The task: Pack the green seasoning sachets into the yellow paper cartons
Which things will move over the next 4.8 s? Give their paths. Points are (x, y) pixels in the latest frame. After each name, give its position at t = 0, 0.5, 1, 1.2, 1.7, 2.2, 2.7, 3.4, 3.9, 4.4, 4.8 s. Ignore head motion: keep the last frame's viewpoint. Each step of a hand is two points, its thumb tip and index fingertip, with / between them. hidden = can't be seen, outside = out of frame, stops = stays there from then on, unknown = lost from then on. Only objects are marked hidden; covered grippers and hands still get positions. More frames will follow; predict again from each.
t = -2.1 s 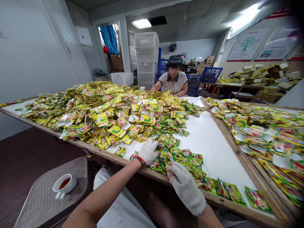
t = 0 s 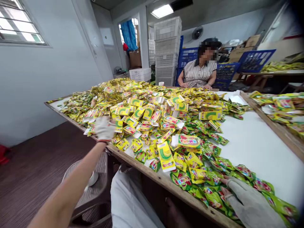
yellow paper carton: hidden hidden (218, 113) outside stops
bunch of green seasoning sachets: hidden hidden hidden hidden hidden hidden hidden (218, 202) (234, 205) (229, 191) (230, 190)
left hand: (124, 121)/(119, 119) (126, 122)/(114, 120) (197, 114)/(188, 109) (140, 115)/(140, 117) unknown

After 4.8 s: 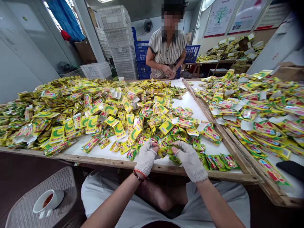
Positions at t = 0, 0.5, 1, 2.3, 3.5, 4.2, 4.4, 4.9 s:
yellow paper carton: (134, 134) (134, 134) (134, 134) (154, 155) (160, 155) (160, 157) (160, 157) (205, 130)
left hand: (160, 148)/(158, 149) (163, 151)/(160, 149) (159, 148)/(158, 149) (150, 162)/(155, 146) (155, 163)/(159, 147) (153, 156)/(155, 150) (151, 154)/(154, 150) (162, 147)/(161, 140)
right hand: (171, 147)/(171, 146) (168, 151)/(168, 150) (165, 150)/(163, 148) (166, 147)/(167, 148) (165, 157)/(163, 155) (165, 158)/(169, 166) (165, 158)/(171, 166) (211, 135)/(201, 139)

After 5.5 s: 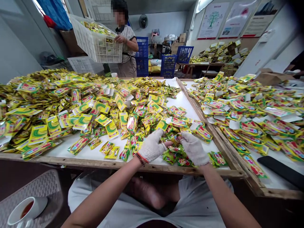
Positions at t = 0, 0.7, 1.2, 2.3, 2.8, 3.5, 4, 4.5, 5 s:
yellow paper carton: hidden hidden hidden hidden (149, 146) (156, 148) (158, 153) (180, 124) hidden
bunch of green seasoning sachets: (174, 141) (175, 142) (165, 145) (159, 148) (163, 146) (165, 148) hidden hidden hidden
left hand: (170, 143)/(166, 137) (162, 142)/(161, 138) (156, 142)/(154, 145) (141, 123)/(132, 115) (145, 152)/(149, 137) (152, 154)/(152, 145) (155, 157)/(155, 145) (149, 134)/(148, 133) (144, 148)/(143, 146)
right hand: (178, 137)/(177, 137) (174, 137)/(173, 138) (166, 144)/(165, 141) (159, 149)/(158, 145) (162, 142)/(160, 140) (163, 146)/(162, 144) (160, 153)/(158, 157) (189, 132)/(187, 135) (175, 141)/(174, 141)

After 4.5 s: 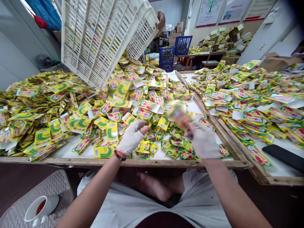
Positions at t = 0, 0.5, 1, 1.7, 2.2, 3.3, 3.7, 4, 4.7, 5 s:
bunch of green seasoning sachets: hidden (176, 139) (164, 142) (173, 140) (169, 142) (165, 143) (168, 145) (167, 147) (171, 143) hidden
left hand: (150, 129)/(149, 128) (146, 143)/(145, 142) (164, 140)/(160, 143) (162, 140)/(161, 135) (161, 141)/(161, 138) (168, 144)/(160, 141) (144, 133)/(150, 127) (135, 128)/(144, 128) (158, 151)/(154, 141) (160, 152)/(157, 141)
right hand: (191, 125)/(189, 128) (177, 135)/(176, 135) (166, 140)/(166, 140) (175, 134)/(173, 132) (170, 139)/(168, 138) (166, 139)/(167, 136) (166, 143)/(165, 142) (166, 143)/(166, 144) (171, 138)/(171, 139) (170, 140)/(169, 136)

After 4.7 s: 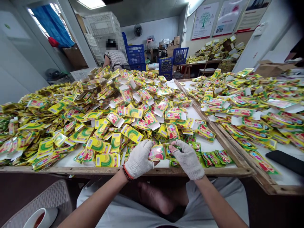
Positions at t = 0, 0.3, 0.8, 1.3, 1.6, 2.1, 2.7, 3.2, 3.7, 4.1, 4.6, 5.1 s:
yellow paper carton: (157, 153) (161, 156) (161, 155) (161, 159) (206, 114) (279, 111) hidden hidden hidden hidden hidden hidden
yellow paper carton: hidden hidden hidden hidden hidden hidden hidden hidden (151, 147) (154, 150) (159, 157) (161, 159)
bunch of green seasoning sachets: hidden hidden hidden hidden hidden (178, 153) (167, 156) (169, 153) (167, 151) (168, 151) (168, 154) hidden
left hand: (158, 160)/(154, 149) (160, 160)/(157, 149) (155, 163)/(158, 149) (164, 158)/(161, 156) (158, 135)/(156, 133) (155, 153)/(155, 152) (169, 155)/(163, 157) (137, 139)/(144, 133) (154, 156)/(149, 137) (149, 158)/(153, 142) (154, 164)/(159, 151) (155, 165)/(161, 149)
right hand: (170, 146)/(170, 146) (170, 147)/(168, 144) (171, 154)/(167, 152) (166, 157)/(171, 165) (208, 129)/(204, 128) (179, 152)/(180, 148) (168, 150)/(168, 150) (168, 154)/(167, 147) (169, 147)/(169, 147) (168, 147)/(167, 144) (165, 152)/(165, 148) (168, 155)/(168, 157)

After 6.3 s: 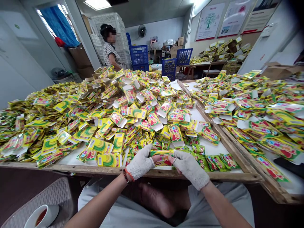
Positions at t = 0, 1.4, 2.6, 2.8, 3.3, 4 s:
yellow paper carton: (110, 160) (110, 160) (126, 166) (137, 174) (141, 170) (157, 166)
bunch of green seasoning sachets: hidden (174, 153) (165, 159) (167, 160) (161, 165) hidden
left hand: (161, 156)/(158, 151) (158, 148)/(155, 144) (121, 171)/(126, 164) (134, 181)/(141, 163) (146, 179)/(142, 161) (153, 174)/(154, 157)
right hand: (169, 155)/(174, 162) (178, 152)/(179, 151) (163, 159)/(163, 151) (164, 158)/(165, 149) (160, 161)/(162, 155) (168, 163)/(168, 166)

